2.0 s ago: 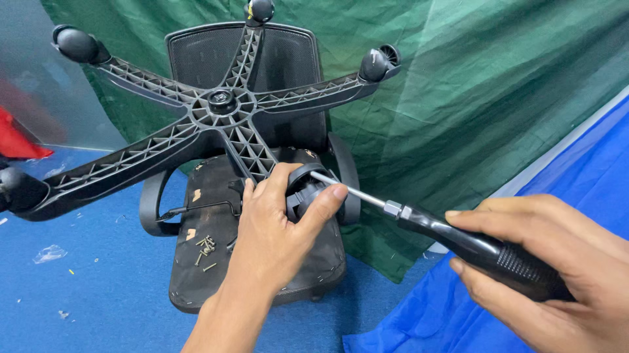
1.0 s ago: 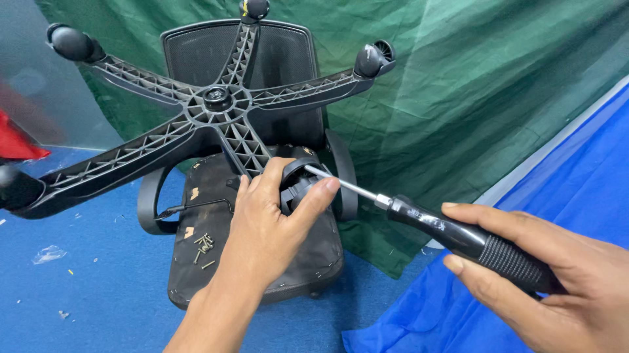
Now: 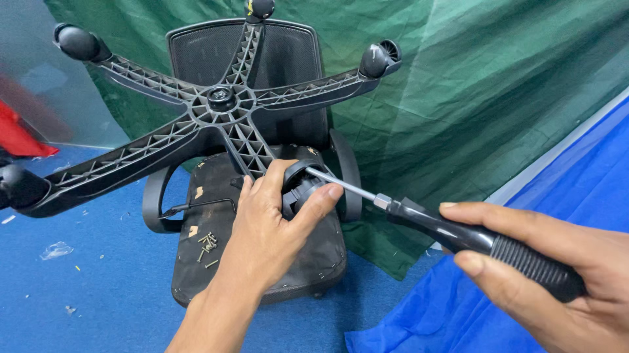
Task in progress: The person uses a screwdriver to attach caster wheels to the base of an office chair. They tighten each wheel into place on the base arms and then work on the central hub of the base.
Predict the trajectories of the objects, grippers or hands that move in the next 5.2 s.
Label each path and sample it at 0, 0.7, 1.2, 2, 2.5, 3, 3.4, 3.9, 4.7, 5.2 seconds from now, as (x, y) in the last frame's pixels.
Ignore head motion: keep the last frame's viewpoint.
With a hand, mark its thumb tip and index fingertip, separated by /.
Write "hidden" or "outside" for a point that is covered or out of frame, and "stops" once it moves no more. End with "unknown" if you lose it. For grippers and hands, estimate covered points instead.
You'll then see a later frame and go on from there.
black-handled screwdriver: (439, 229) (440, 234) (443, 229) (449, 226) (442, 222) (444, 222) (438, 224) (434, 227) (451, 236) (439, 230)
left hand: (336, 195)/(314, 180) (337, 198)/(311, 179) (345, 210)/(311, 178) (342, 212)/(308, 180) (343, 209)/(309, 177) (343, 207)/(311, 178) (343, 208)/(313, 174) (344, 206)/(315, 170) (347, 210)/(315, 167) (347, 207)/(309, 160)
right hand: (469, 258)/(459, 207) (453, 263)/(441, 227) (465, 271)/(450, 210) (455, 255)/(469, 208) (451, 248)/(454, 208) (472, 262)/(468, 207) (458, 245)/(459, 210) (448, 252)/(440, 211) (464, 256)/(456, 216) (439, 252)/(445, 209)

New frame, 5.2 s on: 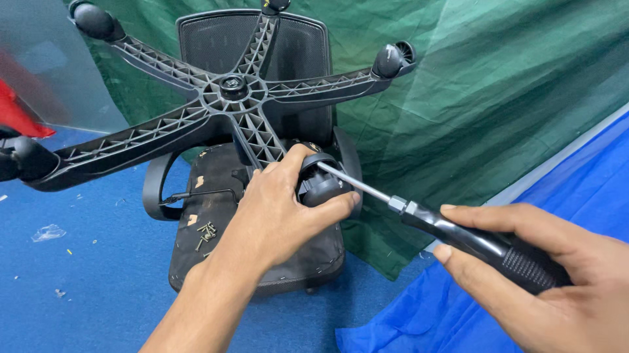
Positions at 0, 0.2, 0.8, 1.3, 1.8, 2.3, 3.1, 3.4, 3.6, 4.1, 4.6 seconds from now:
black-handled screwdriver: (446, 229) (441, 227) (444, 229) (449, 228) (448, 229) (448, 229) (451, 227) (444, 230) (449, 227) (445, 230) (462, 237)
right hand: (445, 251)/(453, 209) (452, 257)/(459, 215) (473, 257)/(464, 213) (462, 272)/(472, 225) (470, 261)/(470, 217) (456, 271)/(451, 215) (462, 259)/(454, 206) (454, 259)/(454, 203) (460, 270)/(477, 202) (463, 274)/(470, 210) (487, 268)/(480, 219)

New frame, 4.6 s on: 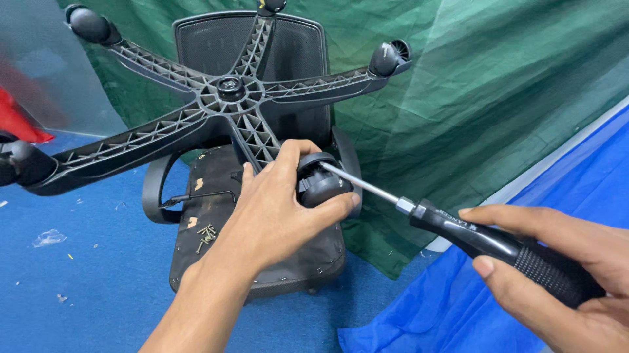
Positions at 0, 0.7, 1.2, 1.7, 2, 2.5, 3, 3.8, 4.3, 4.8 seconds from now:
black-handled screwdriver: (459, 232) (471, 222) (458, 201) (452, 199) (451, 203) (438, 216) (433, 206) (473, 211) (457, 197) (459, 198)
black five-arm chair base: (231, 94) (225, 96) (243, 95) (246, 99) (243, 92) (232, 94) (229, 97) (228, 95) (223, 99) (223, 99)
black twin caster wheel: (322, 180) (331, 173) (324, 173) (322, 176) (327, 172) (325, 173) (324, 171) (322, 174) (329, 171) (331, 171)
left hand: (356, 205)/(319, 150) (366, 193)/(323, 144) (356, 192)/(326, 154) (360, 203)/(329, 166) (353, 196)/(326, 162) (350, 197)/(321, 161) (349, 191)/(312, 158) (332, 205)/(301, 165) (343, 199)/(306, 156) (345, 199)/(307, 152)
right hand: (484, 263)/(477, 215) (495, 250)/(482, 206) (469, 219)/(462, 175) (463, 221)/(458, 175) (461, 231)/(461, 168) (456, 234)/(452, 192) (451, 249)/(458, 188) (486, 239)/(487, 198) (462, 222)/(455, 180) (466, 222)/(460, 181)

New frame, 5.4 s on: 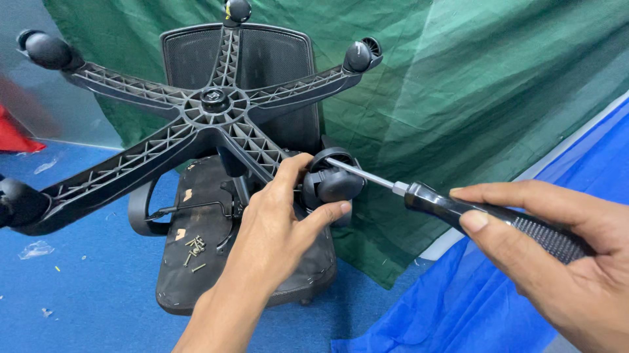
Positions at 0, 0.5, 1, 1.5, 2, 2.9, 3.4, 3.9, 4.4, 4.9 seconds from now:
black-handled screwdriver: (457, 213) (462, 213) (484, 209) (482, 206) (472, 204) (476, 200) (496, 193) (518, 185) (505, 187) (376, 197)
black five-arm chair base: (215, 105) (215, 105) (216, 104) (219, 102) (217, 106) (217, 106) (213, 105) (209, 106) (230, 105) (223, 105)
black twin caster wheel: (334, 177) (338, 177) (345, 173) (351, 171) (354, 172) (354, 171) (351, 170) (357, 78) stops
black twin caster wheel: (18, 203) (18, 203) (18, 203) (18, 203) (18, 203) (18, 203) (18, 203) (18, 203) (35, 213) (21, 219)
left hand: (347, 208)/(311, 160) (349, 207)/(311, 162) (357, 201)/(319, 151) (357, 203)/(334, 139) (357, 204)/(337, 140) (361, 201)/(337, 139) (360, 201)/(333, 134) (249, 183)/(219, 139) outside/(13, 168) outside/(65, 181)
right hand: (465, 229)/(460, 195) (474, 250)/(467, 202) (494, 240)/(484, 194) (492, 238)/(483, 193) (478, 230)/(470, 187) (491, 226)/(486, 191) (515, 214)/(509, 180) (557, 206)/(539, 176) (552, 213)/(524, 184) (414, 221)/(400, 182)

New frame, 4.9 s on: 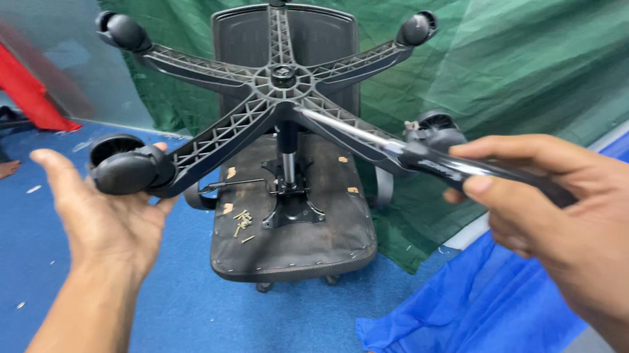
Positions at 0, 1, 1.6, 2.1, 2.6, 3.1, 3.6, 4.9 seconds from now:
black-handled screwdriver: (442, 167) (348, 147) (459, 167) (483, 182) (498, 212) (505, 226) (511, 179) (470, 194)
black five-arm chair base: (284, 81) (264, 78) (281, 81) (286, 80) (283, 80) (273, 84) (287, 79) (282, 83)
black twin caster wheel: (128, 167) (209, 202) (326, 182) (342, 164) (354, 164) (353, 167) (359, 173) (355, 183)
left hand: (28, 159)/(139, 144) (157, 175)/(211, 174) (316, 150)/(319, 161) (337, 152)/(329, 141) (356, 178)/(345, 136) (345, 176)/(347, 138) (345, 175)/(348, 142) (344, 158)/(347, 156)
right hand: (483, 187)/(467, 153) (374, 171)/(361, 139) (484, 190)/(473, 157) (508, 212)/(501, 173) (531, 244)/(526, 201) (536, 257)/(532, 214) (544, 207)/(536, 167) (486, 219)/(476, 172)

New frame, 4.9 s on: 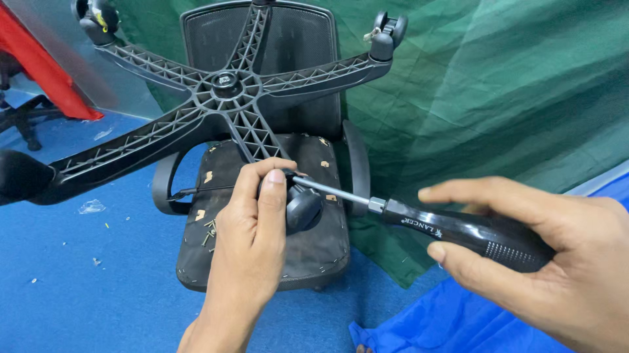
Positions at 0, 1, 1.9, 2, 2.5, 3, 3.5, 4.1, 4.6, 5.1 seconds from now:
black-handled screwdriver: (428, 222) (440, 212) (430, 228) (430, 225) (421, 215) (432, 208) (436, 216) (446, 226) (428, 226) (430, 231)
right hand: (444, 254)/(436, 195) (467, 244)/(485, 197) (445, 251)/(448, 206) (442, 252)/(444, 196) (441, 220)/(439, 189) (470, 222)/(465, 191) (454, 249)/(460, 201) (479, 234)/(472, 205) (439, 262)/(440, 210) (444, 270)/(449, 211)

